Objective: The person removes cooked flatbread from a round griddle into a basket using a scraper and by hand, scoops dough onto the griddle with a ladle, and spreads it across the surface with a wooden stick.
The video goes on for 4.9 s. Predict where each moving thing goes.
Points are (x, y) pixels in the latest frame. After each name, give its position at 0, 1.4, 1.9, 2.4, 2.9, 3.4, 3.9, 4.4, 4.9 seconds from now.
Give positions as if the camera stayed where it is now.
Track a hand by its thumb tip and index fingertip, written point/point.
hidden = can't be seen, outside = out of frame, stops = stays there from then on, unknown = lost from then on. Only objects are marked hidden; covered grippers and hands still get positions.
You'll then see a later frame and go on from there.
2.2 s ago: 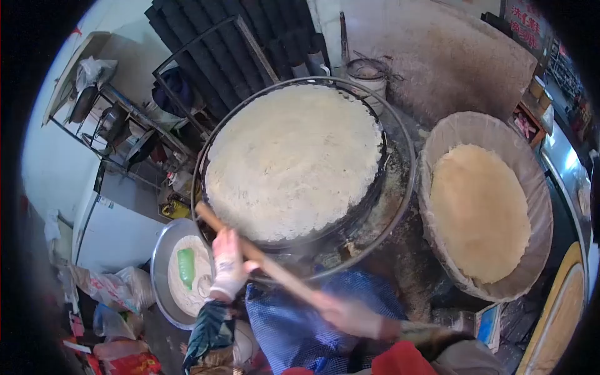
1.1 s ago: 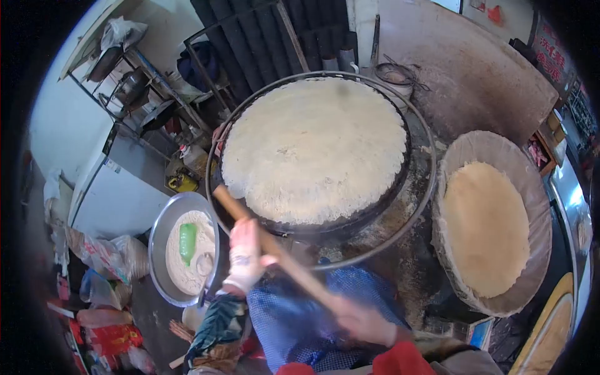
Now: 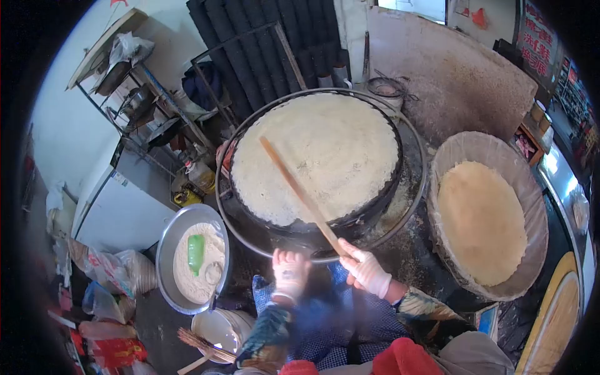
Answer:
flat wooden spreading stick: (305, 199) (280, 204) (377, 207) (336, 175) (267, 233) (390, 228) (277, 231) (285, 231) (340, 260)
left hand: (307, 264)/(300, 256) (274, 200)/(261, 178) (381, 219)/(369, 172) (333, 174)/(316, 151) (266, 235)/(243, 208) (386, 226)/(377, 187) (267, 222)/(251, 200) (280, 261)/(274, 255) (353, 270)/(334, 231)
right hand: (341, 258)/(341, 240) (320, 243)/(315, 232) (398, 304)/(399, 285) (378, 211)/(366, 207) (322, 277)/(315, 259) (411, 297)/(409, 286) (321, 265)/(311, 257) (340, 281)/(333, 259) (406, 322)/(399, 303)

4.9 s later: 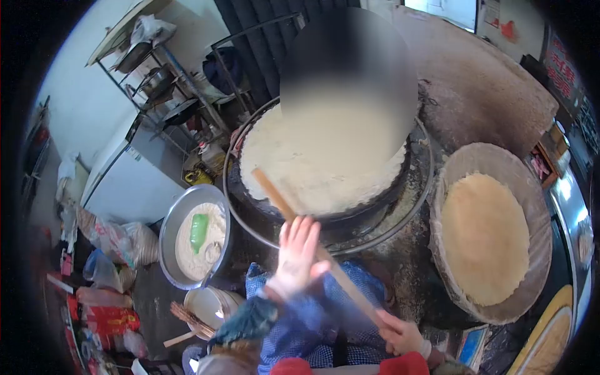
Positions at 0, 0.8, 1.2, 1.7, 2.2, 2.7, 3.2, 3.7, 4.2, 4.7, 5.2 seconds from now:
flat wooden spreading stick: (323, 255) (279, 233) (407, 211) (346, 180) (268, 233) (391, 229) (328, 218) (278, 207) (362, 163) (239, 325) (234, 329)
left hand: (333, 267)/(319, 226) (276, 222)/(261, 194) (397, 207)/(393, 169) (331, 163)/(321, 143) (258, 223)/(242, 195) (382, 212)/(374, 177) (313, 206)/(300, 177) (233, 226)/(234, 211) (311, 262)/(307, 263) (319, 296)/(319, 290) (299, 292)/(296, 281)
right hand: (381, 329)/(378, 308) (322, 282)/(319, 263) (411, 290)/(416, 274) (365, 212)/(357, 205) (302, 271)/(301, 251) (410, 290)/(406, 275) (355, 267)/(347, 255) (317, 256)/(315, 242) (381, 223)/(382, 212) (224, 361)/(213, 344) (428, 332)/(446, 321)

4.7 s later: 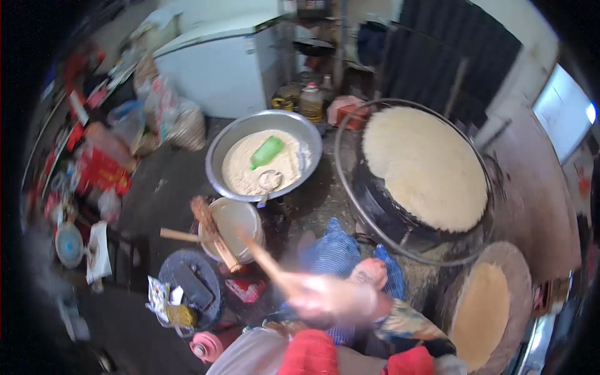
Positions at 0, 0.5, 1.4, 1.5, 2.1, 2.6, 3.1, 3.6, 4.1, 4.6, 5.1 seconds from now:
flat wooden spreading stick: (268, 262) (259, 263) (242, 264) stops
large thin flatbread: (426, 169) (426, 169) (426, 169) (426, 169) (426, 169) (426, 169) (426, 169) (426, 169) (428, 164) (425, 155) (429, 153)
blue scraper: outside outside (434, 289) (421, 252) (419, 228) (418, 220) (414, 220) (411, 216) (405, 199) (396, 181) (388, 167)
left hand: (381, 280)/(383, 275) (367, 267)/(371, 256) (387, 278)/(395, 267) (384, 273)/(392, 261) (325, 136)/(333, 121) (379, 230)/(373, 228) (365, 251)/(365, 229) unknown
right hand: (298, 303)/(283, 276) (431, 353)/(443, 352) (448, 295)/(448, 287) (435, 259)/(434, 249) (428, 226)/(431, 227) (429, 216)/(433, 221) (426, 219)/(428, 222) (423, 214)/(427, 216) (417, 203)/(419, 201) (412, 189)/(407, 181) (402, 180)/(398, 170)

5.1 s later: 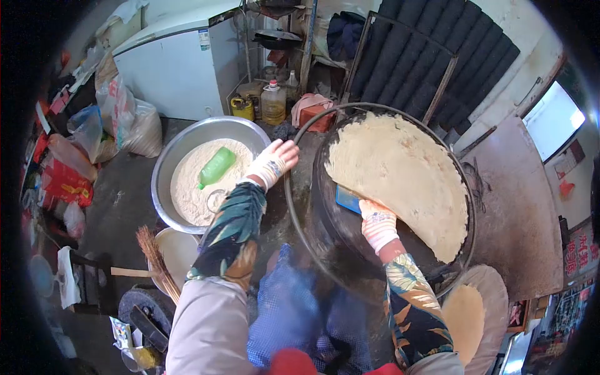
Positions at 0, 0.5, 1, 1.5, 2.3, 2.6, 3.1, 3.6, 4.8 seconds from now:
large thin flatbread: (403, 176) (407, 175) (412, 174) (427, 182) (428, 182) (427, 184) (422, 172) (449, 219) (415, 206)
blue scraper: (350, 199) (354, 182) (360, 181) (371, 175) (378, 163) (384, 158) hidden hidden outside
left hand: (283, 167)/(293, 159) (361, 331)/(367, 320) (317, 306)/(315, 281) (319, 305)/(315, 281) (315, 308)/(312, 283) (318, 309)/(316, 285) (314, 313)/(312, 289) (306, 311)/(311, 292) (372, 222)/(373, 195)
right hand: (367, 216)/(363, 202) (367, 198)/(365, 191) (373, 194)/(370, 187) (375, 189)/(374, 184) (383, 178)/(387, 169) (394, 170)/(396, 163) (401, 190)/(403, 186) (409, 356)/(410, 354) (443, 313)/(428, 309)

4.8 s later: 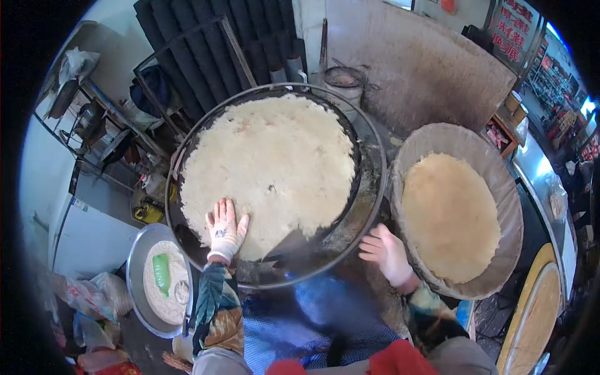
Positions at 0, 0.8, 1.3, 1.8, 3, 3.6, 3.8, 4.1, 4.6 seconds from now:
curved orange wooden stick: (220, 367) (220, 367) (220, 367) (220, 367) (213, 354) (215, 360) (210, 361) (212, 360) (211, 351)
large thin flatbread: (268, 171) (488, 175) (461, 217) (418, 236) stops
straw hand brush: (191, 369) (191, 369) (191, 369) (191, 369) (189, 368) (200, 368) (204, 365) (207, 365) outside
left hand: (247, 219)/(228, 201) (263, 323)/(245, 309) (260, 324)/(247, 311) (273, 334)/(260, 323) (195, 367)/(180, 370) outside/(202, 370) outside/(207, 370) outside/(209, 370) outside/(193, 374)
right hand: (382, 230)/(371, 234) (522, 105)/(523, 102) (433, 255)/(433, 255) (420, 249)/(429, 250) (235, 365)/(243, 363) (225, 368)/(229, 366) (221, 370)/(225, 368) (225, 369)/(230, 368) (229, 360)/(230, 356)

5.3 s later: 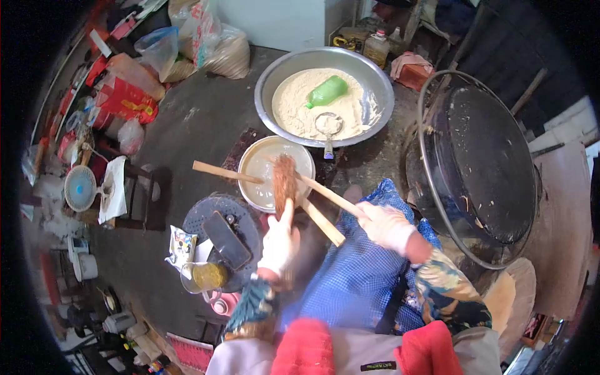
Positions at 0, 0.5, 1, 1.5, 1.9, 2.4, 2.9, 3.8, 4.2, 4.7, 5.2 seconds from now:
curved orange wooden stick: (333, 197) (427, 187) (475, 172) (433, 148) (435, 150) (459, 142) (499, 186) (524, 231) (530, 241) (500, 228) (501, 212)
straw hand brush: (284, 195) (264, 178) (276, 183) stops
metal ladle: (328, 132) (328, 132) (332, 128) (347, 95) (350, 123) (368, 123) (313, 127) (504, 212) (524, 177) (337, 139) (362, 144)
lump of dough: hidden hidden hidden hidden (363, 120) (373, 106) (358, 123) (508, 213) stops
left hand: (295, 233)/(288, 204) (278, 192)/(261, 168) (342, 145)/(339, 145) (325, 118)/(334, 104) (331, 145)/(331, 138) (365, 146)/(366, 145) (313, 153)/(313, 155) (460, 214)/(476, 213) (462, 207)/(483, 201) (320, 161)/(316, 151) (383, 172)/(385, 157)
right hand: (356, 222)/(361, 221) (428, 252)/(431, 251) (433, 248)/(429, 250) (404, 222)/(403, 223) (405, 221)/(401, 221) (423, 236)/(415, 232) (465, 235)/(461, 232) (495, 253)/(492, 257) (503, 256)/(502, 255) (486, 273)/(484, 279) (485, 264)/(484, 267)

